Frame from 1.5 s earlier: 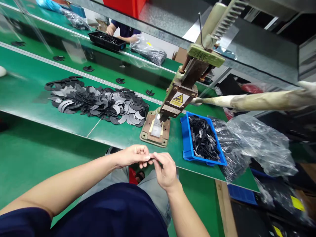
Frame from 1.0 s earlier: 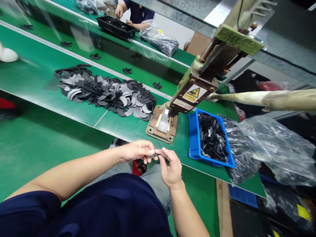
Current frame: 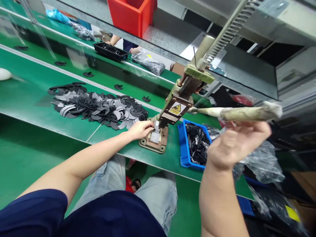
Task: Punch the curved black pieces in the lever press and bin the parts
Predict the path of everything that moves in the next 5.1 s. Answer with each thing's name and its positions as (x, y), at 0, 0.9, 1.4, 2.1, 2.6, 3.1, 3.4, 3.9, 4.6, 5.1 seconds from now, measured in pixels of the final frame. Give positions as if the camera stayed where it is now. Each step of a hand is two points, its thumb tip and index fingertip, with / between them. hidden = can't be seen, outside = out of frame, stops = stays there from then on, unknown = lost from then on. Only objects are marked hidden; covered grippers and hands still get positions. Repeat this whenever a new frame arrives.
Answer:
cream tape-wrapped press lever: (237, 113) (192, 135) (192, 136) (192, 137) (193, 137) (193, 136) (193, 136) (192, 135) (190, 135) (189, 135)
curved black flat piece: hidden hidden hidden (123, 127) (150, 130) (154, 126) (156, 127) hidden hidden hidden
curved black flat piece: hidden hidden hidden hidden hidden hidden hidden hidden (140, 110) (152, 124)
left hand: (153, 129)/(154, 128) (140, 131)/(142, 129) (118, 124)/(109, 122) (127, 126)/(128, 127) (155, 126)/(151, 126) (158, 129)/(156, 128) (159, 128)/(156, 128) (134, 115)/(135, 114) (142, 113)/(141, 112) (153, 129)/(152, 126)
right hand: (225, 131)/(248, 114) (185, 153)/(185, 158) (185, 152)/(185, 158) (186, 152)/(185, 158) stops

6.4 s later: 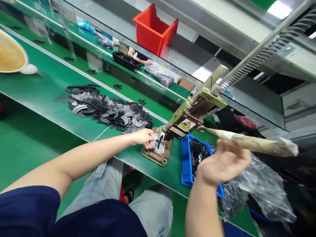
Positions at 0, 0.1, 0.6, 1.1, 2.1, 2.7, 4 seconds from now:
narrow black plastic strip: (160, 142) (160, 145) (161, 163) (159, 164) (163, 168) (158, 115) (159, 111)
curved black flat piece: hidden hidden (158, 164) (153, 167) (158, 174) (156, 116) (159, 112)
curved black flat piece: (156, 138) (156, 141) (152, 164) (157, 158) (160, 160) (159, 116) (160, 112)
left hand: (160, 139)/(153, 139) (160, 142)/(151, 142) (162, 159)/(153, 158) (158, 153)/(153, 154) (161, 164)/(156, 161) (156, 118)/(155, 119) (142, 156)/(136, 159)
right hand: (227, 154)/(235, 144) (187, 150)/(193, 146) (157, 159)/(157, 161) (159, 166)/(157, 163) (162, 170)/(162, 166) (175, 169)/(175, 165) (208, 178)/(211, 178)

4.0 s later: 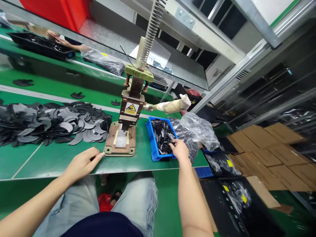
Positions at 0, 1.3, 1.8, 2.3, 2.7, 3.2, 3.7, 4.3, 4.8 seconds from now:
cream tape-wrapped press lever: (169, 107) (169, 107) (169, 107) (169, 107) (162, 104) (147, 131) stops
narrow black plastic strip: (172, 141) (117, 162) (115, 168) (109, 146) hidden hidden hidden hidden hidden
curved black flat piece: hidden hidden hidden hidden hidden hidden hidden (92, 112) (102, 138)
left hand: (103, 156)/(97, 162) (116, 168)/(119, 161) (113, 172)/(115, 168) (107, 150)/(110, 148) (117, 132)/(120, 132) (118, 133)/(121, 133) (109, 118)/(104, 116) (91, 116)/(93, 115) (101, 143)/(105, 139)
right hand: (171, 144)/(172, 142) (127, 164)/(127, 160) (123, 170)/(121, 166) (132, 154)/(135, 145) (168, 104)/(173, 96) (142, 146)/(145, 153) stops

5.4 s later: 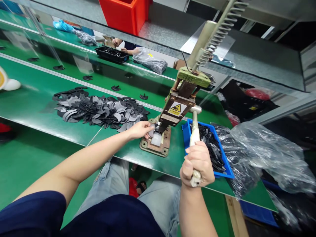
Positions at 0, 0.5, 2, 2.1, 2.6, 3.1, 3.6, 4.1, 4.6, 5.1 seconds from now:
cream tape-wrapped press lever: (195, 140) (195, 140) (196, 141) (196, 140) (194, 141) (193, 140) (192, 139) (191, 139) (192, 138) (217, 131)
curved black flat piece: hidden hidden hidden hidden hidden (138, 122) (140, 129) (152, 125) stops
left hand: (155, 128)/(150, 130) (158, 132)/(155, 131) (159, 123)/(156, 128) (160, 122)/(157, 128) (133, 126)/(135, 122) (136, 129)/(138, 128) (142, 132)/(147, 125) (153, 129)/(152, 129) (155, 131)/(151, 129) (157, 130)/(152, 130)
right hand: (186, 158)/(187, 166) (188, 158)/(188, 166) (186, 158)/(188, 167) (187, 158)/(188, 167) (187, 157)/(188, 165) (186, 156)/(187, 165) (186, 155)/(187, 164) (188, 156)/(187, 164) (189, 156)/(188, 165) (224, 134)/(230, 129)

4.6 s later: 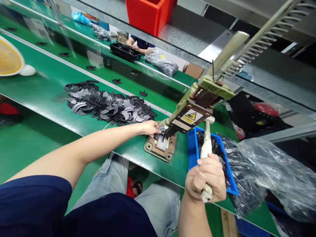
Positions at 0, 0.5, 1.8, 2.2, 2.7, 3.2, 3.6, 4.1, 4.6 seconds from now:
cream tape-wrapped press lever: (206, 151) (245, 152) (280, 138) stops
narrow black plastic strip: (163, 137) (164, 135) (162, 163) (164, 166) (167, 167) (167, 97) (171, 104) stops
curved black flat piece: hidden hidden (154, 175) (156, 175) (159, 176) (165, 97) (169, 105) stops
curved black flat piece: (161, 130) (160, 129) (159, 162) (165, 164) (164, 160) (169, 97) (173, 106) stops
left hand: (162, 134)/(158, 132) (163, 134)/(159, 133) (160, 151)/(154, 148) (164, 157)/(151, 158) (163, 156)/(160, 156) (161, 104)/(161, 104) (161, 108)/(160, 107) (141, 149)/(135, 152) (142, 149)/(135, 152)
right hand: (202, 170)/(199, 179) (253, 156)/(260, 152) (162, 160)/(160, 155) (163, 164)/(160, 160) (168, 165)/(167, 158) (181, 166)/(181, 161) (181, 167)/(179, 163) (221, 170)/(221, 166) (226, 169)/(225, 167)

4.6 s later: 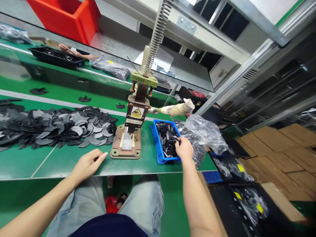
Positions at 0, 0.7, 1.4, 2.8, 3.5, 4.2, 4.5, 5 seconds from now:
cream tape-wrapped press lever: (173, 110) (173, 110) (173, 109) (155, 132) stops
narrow black plastic strip: (177, 139) (127, 170) hidden hidden hidden (126, 135) stops
curved black flat piece: hidden hidden hidden (115, 132) (125, 133) (125, 135) hidden hidden
left hand: (106, 155)/(100, 162) (122, 175)/(126, 170) (122, 135)/(126, 135) (118, 131)/(113, 130) (128, 134)/(123, 133) (125, 135)/(127, 136) (107, 130)/(107, 127) (110, 127)/(109, 127)
right hand: (178, 141)/(177, 140) (131, 173)/(131, 162) (175, 112)/(180, 94) (149, 148)/(151, 154) stops

